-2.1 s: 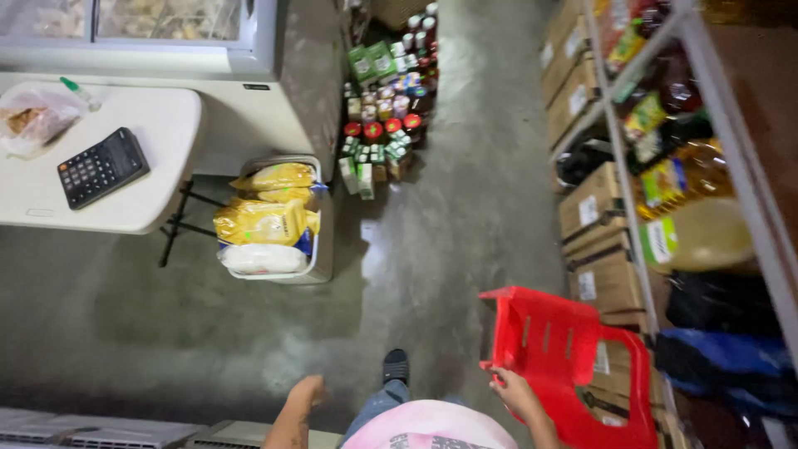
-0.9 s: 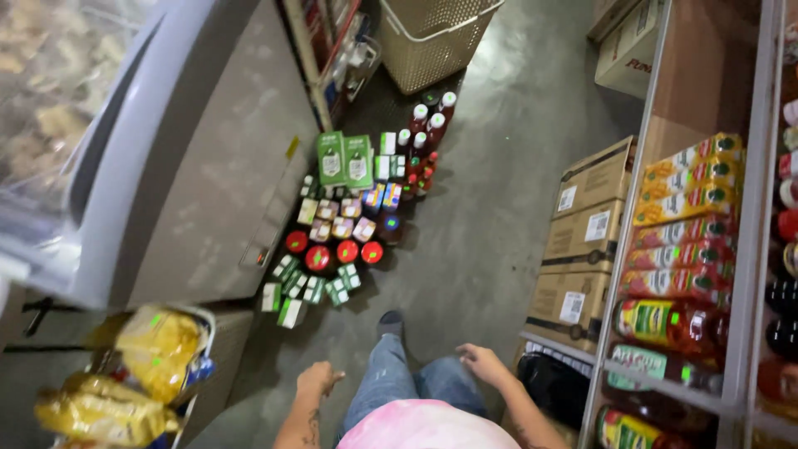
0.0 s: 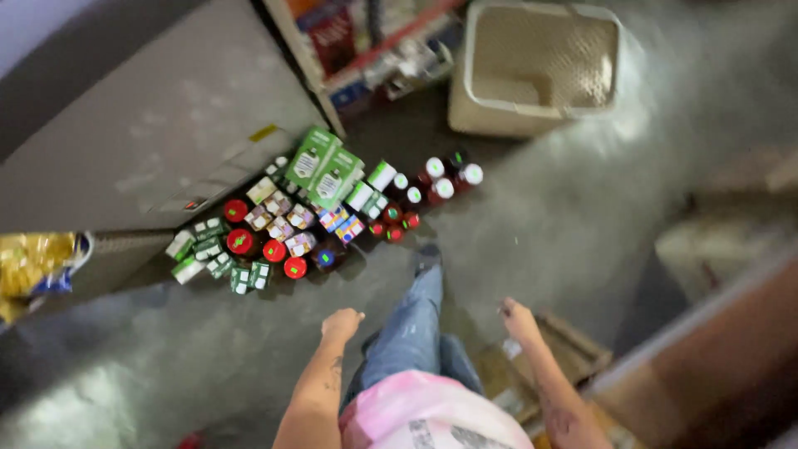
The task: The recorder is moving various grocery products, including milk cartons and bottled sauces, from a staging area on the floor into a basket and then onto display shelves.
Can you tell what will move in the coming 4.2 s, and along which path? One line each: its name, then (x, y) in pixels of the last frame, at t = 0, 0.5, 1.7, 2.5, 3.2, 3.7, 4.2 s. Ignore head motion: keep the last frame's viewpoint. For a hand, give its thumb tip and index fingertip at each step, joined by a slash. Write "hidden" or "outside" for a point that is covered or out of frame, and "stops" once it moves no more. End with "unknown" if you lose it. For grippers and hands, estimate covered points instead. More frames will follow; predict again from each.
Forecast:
red-capped sauce bottle: (377, 229) (377, 229) (377, 229) (377, 229) (377, 229) (393, 237) (392, 237)
red-capped sauce bottle: (394, 233) (394, 233) (394, 233) (394, 233) (394, 233) (417, 224) (416, 223)
left hand: (362, 314)/(354, 317) (441, 269)/(434, 279) (439, 257)/(442, 262) (420, 213)/(418, 208) (398, 241)/(389, 244) (394, 232)/(378, 235) (391, 231)/(381, 232)
right hand: (499, 308)/(503, 305) (503, 256)/(495, 250) (455, 229)/(449, 229) (433, 197)/(428, 195) (413, 226)/(398, 220) (407, 227)/(391, 223) (403, 231)/(391, 225)

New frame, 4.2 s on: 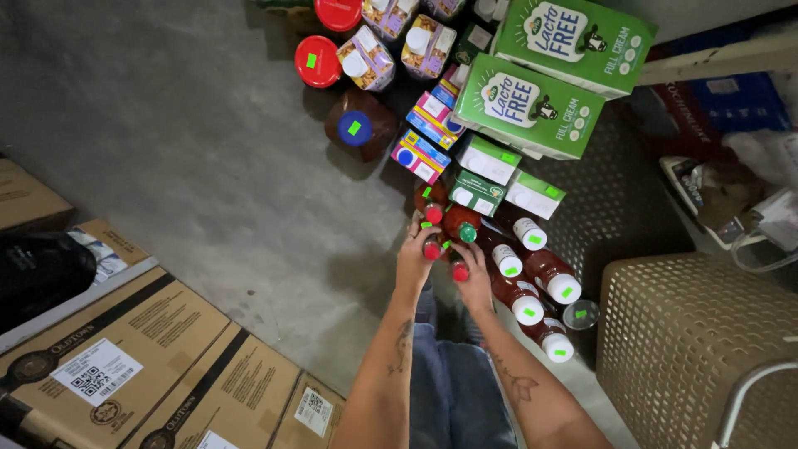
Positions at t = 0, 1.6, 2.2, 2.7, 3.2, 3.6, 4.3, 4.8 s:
red-capped sauce bottle: (431, 247) hidden hidden hidden hidden hidden hidden outside
red-capped sauce bottle: (460, 267) outside hidden hidden hidden hidden hidden outside

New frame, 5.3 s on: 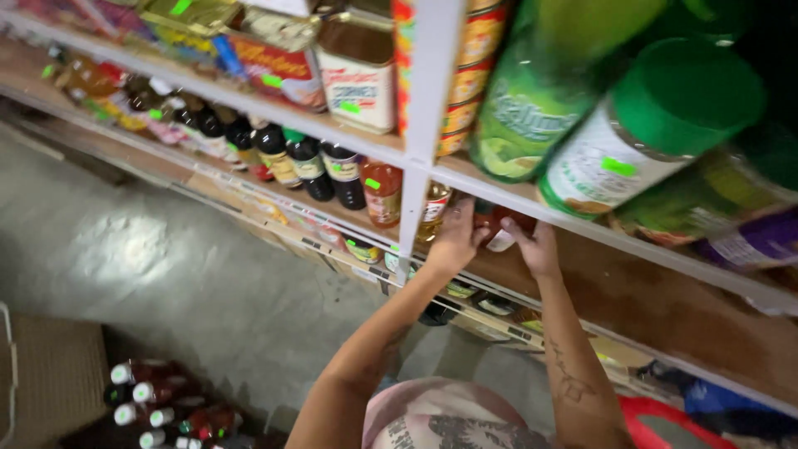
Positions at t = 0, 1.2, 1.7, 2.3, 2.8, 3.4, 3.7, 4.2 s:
left hand: (486, 231)/(470, 199) (169, 378)/(177, 385) (147, 398)/(153, 401) (78, 411)/(77, 415) (115, 395)/(112, 419) (140, 382)/(143, 406) (149, 382)/(158, 409) (114, 378)/(96, 399)
right hand: (504, 223)/(517, 202) (186, 363)/(184, 363) (119, 349)/(120, 351) (86, 381)/(78, 388) (117, 383)/(101, 396) stops

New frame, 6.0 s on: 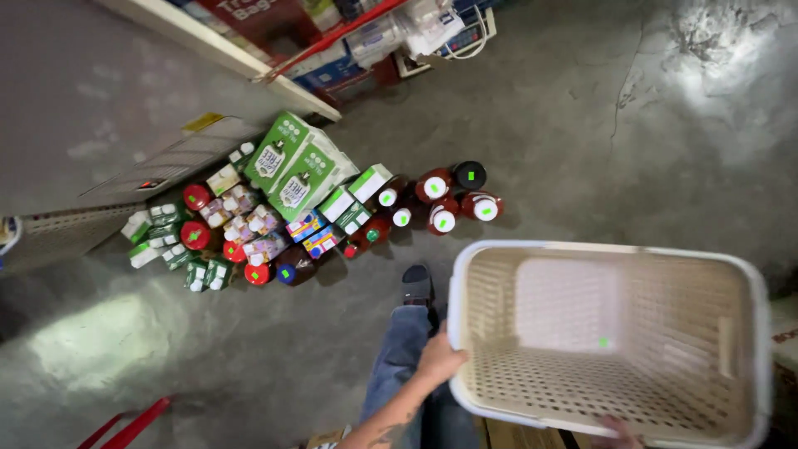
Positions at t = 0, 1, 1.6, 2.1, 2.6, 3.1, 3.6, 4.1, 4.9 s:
beige perforated plastic basket: (605, 337) (396, 318) (385, 313) stops
green Lacto Free milk carton: (276, 150) (276, 150) (276, 150) (276, 139) (254, 251) (329, 321) (328, 302) stops
green Lacto Free milk carton: (304, 181) (304, 181) (304, 181) (311, 169) (330, 275) (358, 304) (350, 295) stops
left hand: (468, 348)/(459, 319) (308, 366)/(305, 346) (262, 205)/(240, 186) (274, 174)/(248, 150) (228, 287)/(248, 271) (324, 322)/(342, 334) (339, 308)/(335, 310) (321, 207)/(316, 192) (332, 203)/(325, 186)

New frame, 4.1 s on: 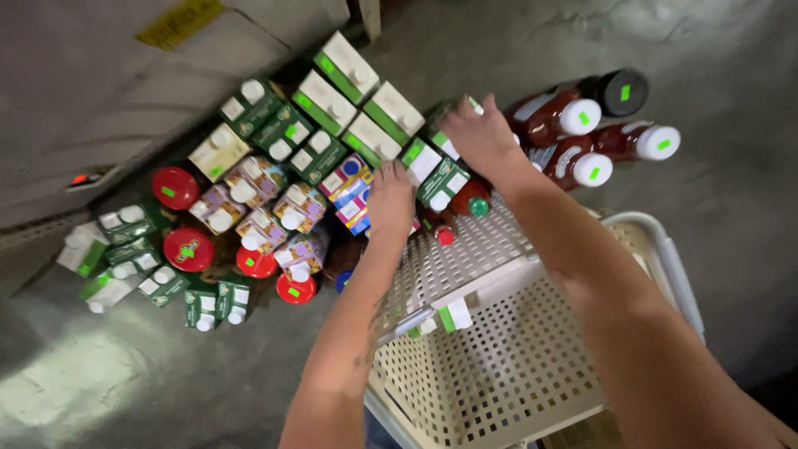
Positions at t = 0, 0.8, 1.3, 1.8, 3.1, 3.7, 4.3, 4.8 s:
green Lacto Free milk carton: (459, 118) (517, 154) (671, 404) (549, 274) hidden (522, 296) stops
green Lacto Free milk carton: (419, 160) (429, 152) (513, 415) (522, 333) (466, 334) stops
green Lacto Free milk carton: (372, 138) (372, 138) (372, 138) (372, 138) (391, 140) (390, 196) (535, 345) (525, 287)
green Lacto Free milk carton: (394, 112) (394, 112) (394, 112) (394, 112) (389, 93) (533, 135) (598, 296) (534, 251)
left hand: (407, 188)/(396, 164) (423, 179)/(411, 152) outside (534, 376)/(519, 344) (403, 170)/(368, 126) (423, 272)/(329, 196) (558, 447)/(550, 351) (527, 324)/(531, 263)
right hand: (460, 138)/(443, 121) (556, 195)/(548, 163) outside/(787, 442) (541, 309)/(581, 287) (390, 118)/(385, 68) (567, 187)/(624, 125) (619, 349)/(650, 303) (531, 257)/(556, 225)

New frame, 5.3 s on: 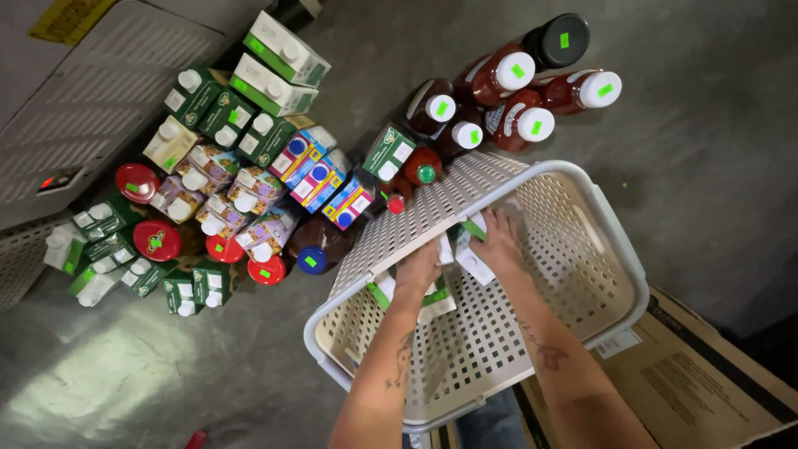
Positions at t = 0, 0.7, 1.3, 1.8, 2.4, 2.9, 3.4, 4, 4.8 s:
beige perforated plastic basket: (476, 293) (472, 288) (316, 381) outside outside outside outside outside outside
green Lacto Free milk carton: (439, 249) outside stops
green Lacto Free milk carton: (479, 227) outside stops
left hand: (440, 260)/(434, 222) (343, 352)/(351, 362) unknown
right hand: (469, 240)/(485, 202) (583, 248)/(590, 253) unknown

